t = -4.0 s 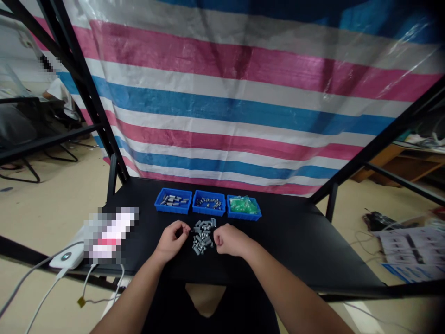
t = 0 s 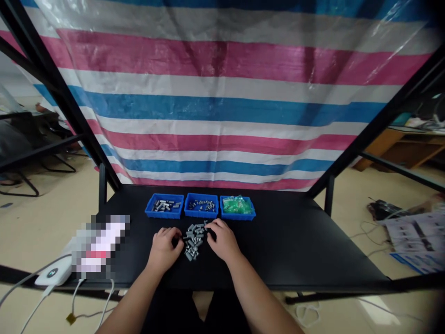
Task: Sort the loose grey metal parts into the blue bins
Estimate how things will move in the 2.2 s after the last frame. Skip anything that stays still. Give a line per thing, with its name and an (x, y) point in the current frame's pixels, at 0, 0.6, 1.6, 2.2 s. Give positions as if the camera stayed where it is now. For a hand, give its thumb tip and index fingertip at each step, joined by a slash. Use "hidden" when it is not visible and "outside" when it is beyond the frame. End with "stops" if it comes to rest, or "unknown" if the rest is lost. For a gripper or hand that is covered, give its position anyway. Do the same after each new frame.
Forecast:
small grey metal part: (207, 225) (194, 228) hidden hidden
right hand: (211, 234)/(206, 230) (199, 229)/(192, 231) (212, 235)/(208, 234) (210, 230)/(207, 229)

